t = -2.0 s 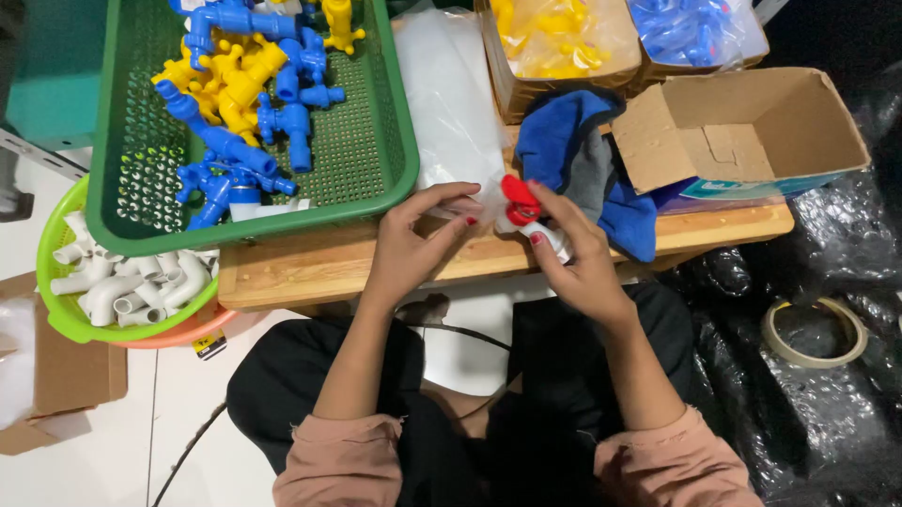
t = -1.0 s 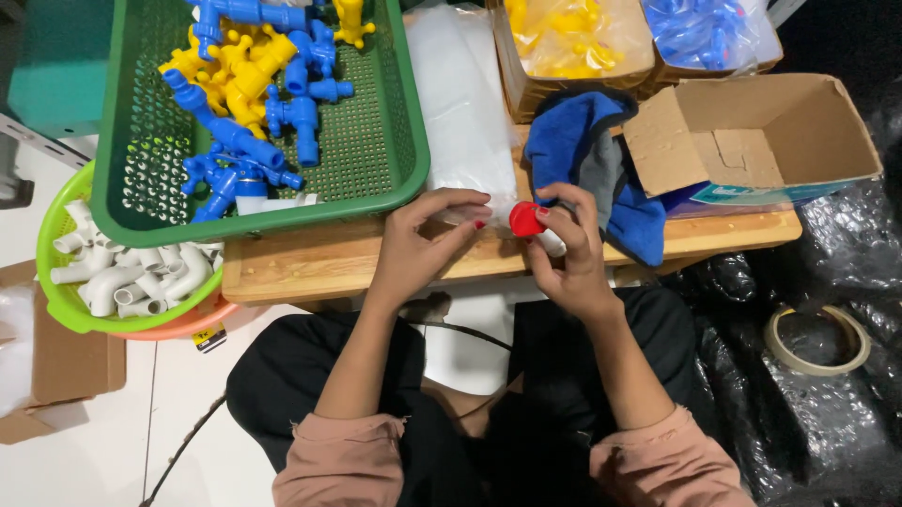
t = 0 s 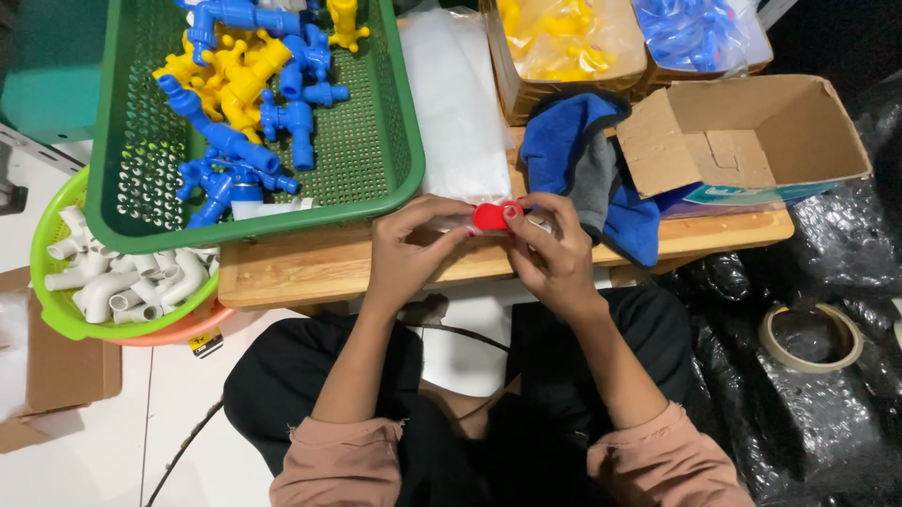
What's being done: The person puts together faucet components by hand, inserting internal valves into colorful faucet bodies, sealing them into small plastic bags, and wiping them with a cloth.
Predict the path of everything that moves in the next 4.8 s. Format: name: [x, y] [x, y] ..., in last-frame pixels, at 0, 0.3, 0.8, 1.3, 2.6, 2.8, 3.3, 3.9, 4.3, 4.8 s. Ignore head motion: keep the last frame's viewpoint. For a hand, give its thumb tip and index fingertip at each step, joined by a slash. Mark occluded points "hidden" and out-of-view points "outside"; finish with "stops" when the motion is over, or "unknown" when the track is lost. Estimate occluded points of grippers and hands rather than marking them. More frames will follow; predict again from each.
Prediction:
white faucet with red handle: [507, 220] [506, 217] [504, 219] [505, 228] [500, 230] [500, 231] [502, 236] [486, 234] stops
left hand: [475, 227]/[476, 213] [487, 234]/[478, 208] [474, 226]/[465, 200] [480, 229]/[468, 200] [475, 222]/[476, 224] [472, 224]/[472, 229] [478, 234]/[479, 235] [452, 233]/[444, 232] [463, 230]/[456, 206] [481, 224]/[461, 200]
right hand: [512, 229]/[503, 211] [504, 229]/[499, 210] [516, 228]/[501, 211] [516, 240]/[500, 222] [510, 243]/[503, 231] [507, 245]/[499, 233] [492, 251]/[484, 244] [495, 240]/[478, 229] [495, 242]/[475, 234] [488, 244]/[470, 239]

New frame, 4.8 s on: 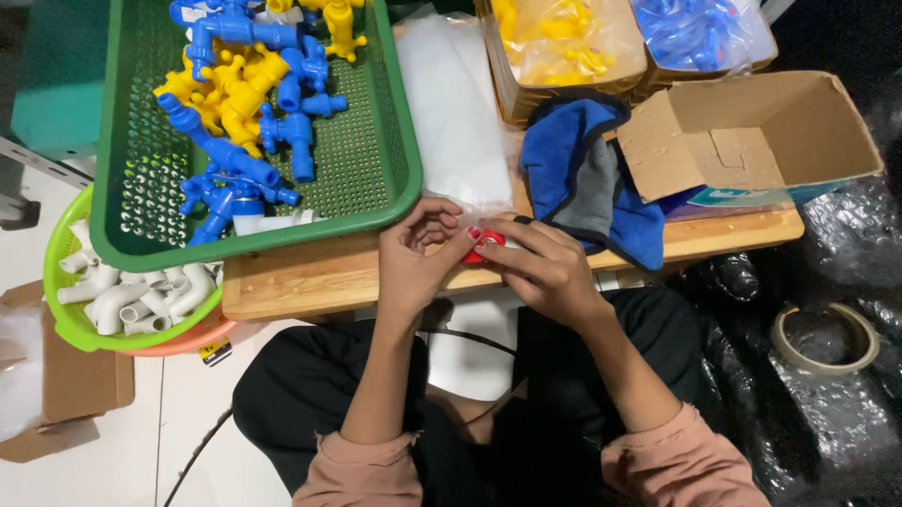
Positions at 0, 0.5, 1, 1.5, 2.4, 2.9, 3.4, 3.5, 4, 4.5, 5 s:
white faucet with red handle: [489, 245] [487, 244] [487, 235] [486, 218] [510, 227] [500, 217] [478, 216] [475, 212] [511, 193] [498, 220] [506, 228]
small clear plastic bag: [461, 148] [461, 149] [460, 153] [468, 162] [494, 182] [476, 178] [468, 194] [466, 195] [505, 193] [497, 201] [526, 185]
left hand: [481, 231]/[460, 207] [458, 225]/[456, 218] [450, 227]/[450, 228] [469, 233]/[462, 241] [486, 231]/[474, 201] [485, 243]/[478, 235] [506, 255]/[487, 239] [498, 236]/[494, 250] [501, 205]/[471, 227] [449, 174]/[424, 195] [477, 155]/[420, 175]
right hand: [487, 252]/[468, 248] [492, 246]/[472, 245] [499, 241]/[482, 233] [510, 227]/[489, 213] [513, 241]/[517, 252] [510, 232]/[520, 231] [505, 273]/[501, 206] [516, 271]/[505, 213] [557, 169]/[547, 167] [570, 166]/[533, 149] [602, 95]/[597, 116]

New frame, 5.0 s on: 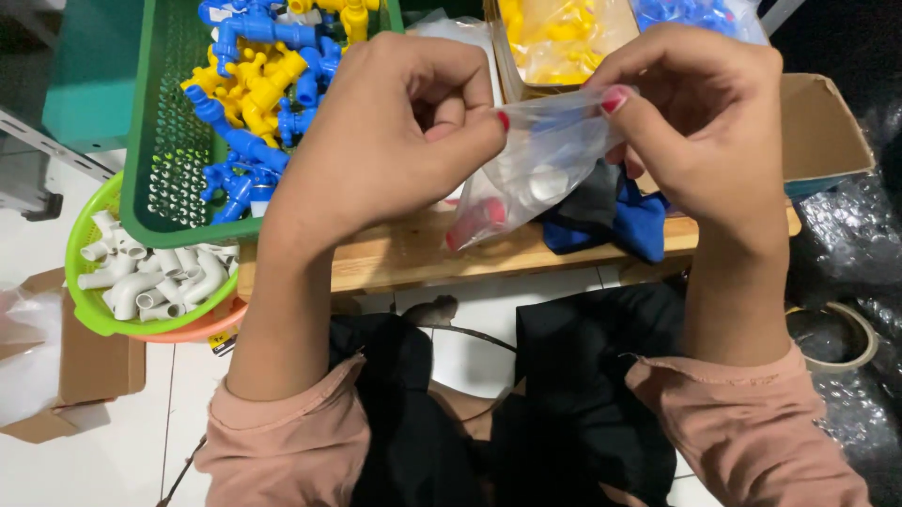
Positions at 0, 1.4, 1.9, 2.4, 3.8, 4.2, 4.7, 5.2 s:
white faucet with red handle: [510, 201] [506, 244] [500, 243] [485, 199] [507, 169] [495, 182] [480, 193] [480, 197]
small clear plastic bag: [528, 162] [506, 202] [497, 203] [494, 164] [519, 218] [501, 234] [487, 249] [485, 250]
left hand: [485, 131]/[432, 146] [454, 137]/[489, 131] [491, 169]/[454, 160] [478, 114]/[449, 116] [386, 291]/[435, 312] [427, 268]/[429, 232] [474, 255]/[485, 231] [472, 258]/[483, 236]
right hand: [599, 80]/[595, 101] [562, 128]/[560, 128] [543, 160]/[573, 157] [515, 184]/[542, 40] [522, 211]/[528, 197] [505, 221]/[506, 214] [491, 245]/[506, 227] [512, 256]/[505, 247]

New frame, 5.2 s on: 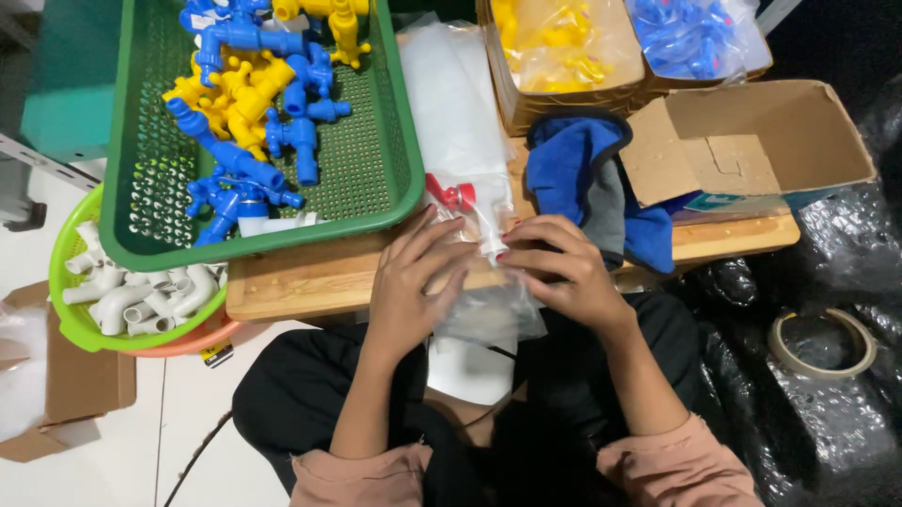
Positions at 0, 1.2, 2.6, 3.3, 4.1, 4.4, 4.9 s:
white faucet with red handle: [475, 211] [470, 225] [468, 232] [464, 232] [461, 251] [525, 232] [653, 232]
small clear plastic bag: [481, 265] [468, 239] [465, 235] [463, 235] [463, 251] [534, 227] [671, 230]
left hand: [468, 273]/[478, 251] [446, 271]/[432, 293] [437, 247]/[426, 249] [427, 245]/[411, 259] [441, 246]/[425, 218] [477, 259]/[443, 230] [648, 219]/[638, 155]
right hand: [508, 272]/[501, 262] [507, 263]/[509, 254] [499, 226]/[499, 229] [498, 214]/[496, 191] [478, 270]/[463, 244] [560, 234]/[553, 222] [705, 218]/[690, 200]

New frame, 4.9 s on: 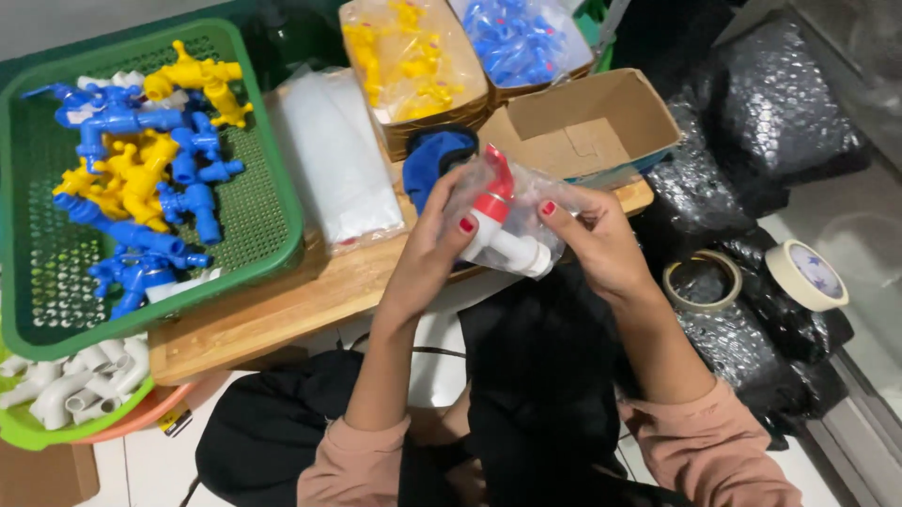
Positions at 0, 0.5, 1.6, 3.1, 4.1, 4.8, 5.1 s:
white faucet with red handle: [496, 223] [592, 164] [649, 81] [628, 126] stops
small clear plastic bag: [509, 218] [606, 164] [661, 82] [628, 131] [624, 131] [634, 126] [633, 127]
left hand: [468, 216]/[471, 162] [607, 165]/[605, 133] [621, 63]/[622, 57] [622, 154]/[632, 136] [615, 150]/[613, 151] [615, 145]/[627, 136] [616, 154]/[634, 134]
right hand: [537, 202]/[527, 189] [633, 171]/[635, 107] [679, 29]/[692, 39] [628, 76]/[640, 66] [642, 85]/[639, 81] [668, 116]/[683, 124] [688, 124]/[663, 109]

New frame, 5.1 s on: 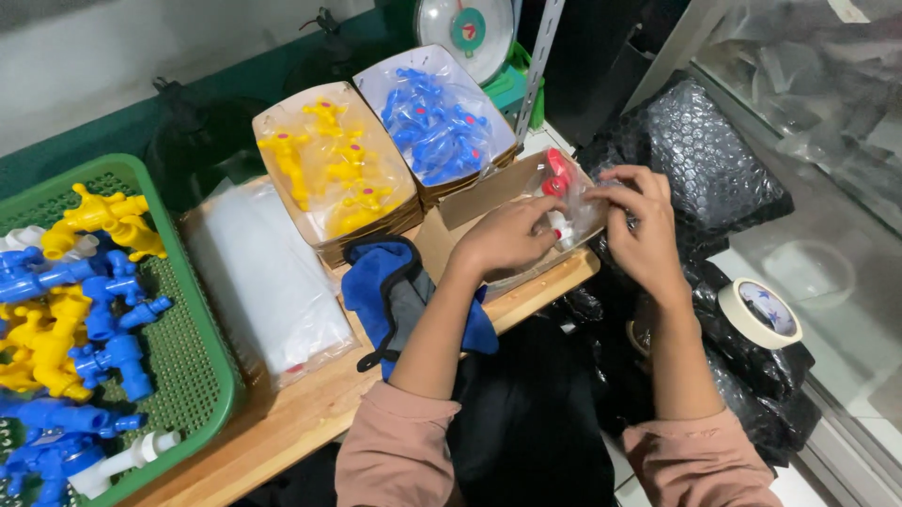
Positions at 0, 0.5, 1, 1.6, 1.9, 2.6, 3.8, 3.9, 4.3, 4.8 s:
bunch of blue and yellow faucets: [63, 327] [63, 327] [63, 327] [63, 327] [63, 327] [63, 327] [92, 297] [95, 298] [138, 311] [147, 315]
left hand: [551, 240]/[566, 214] [555, 242]/[572, 204] [558, 244]/[574, 200] [558, 226]/[569, 193] [558, 226]/[569, 191] [501, 288]/[513, 236] [35, 308]/outside [42, 305]/outside [12, 308]/[42, 299] outside
right hand: [613, 207]/[587, 197] [596, 210]/[606, 216] [586, 200]/[591, 180] [582, 188]/[587, 188] [578, 180]/[594, 173] [639, 353]/[623, 353] [43, 303]/outside [44, 298]/outside [45, 284]/[45, 294] [46, 253]/[58, 272]

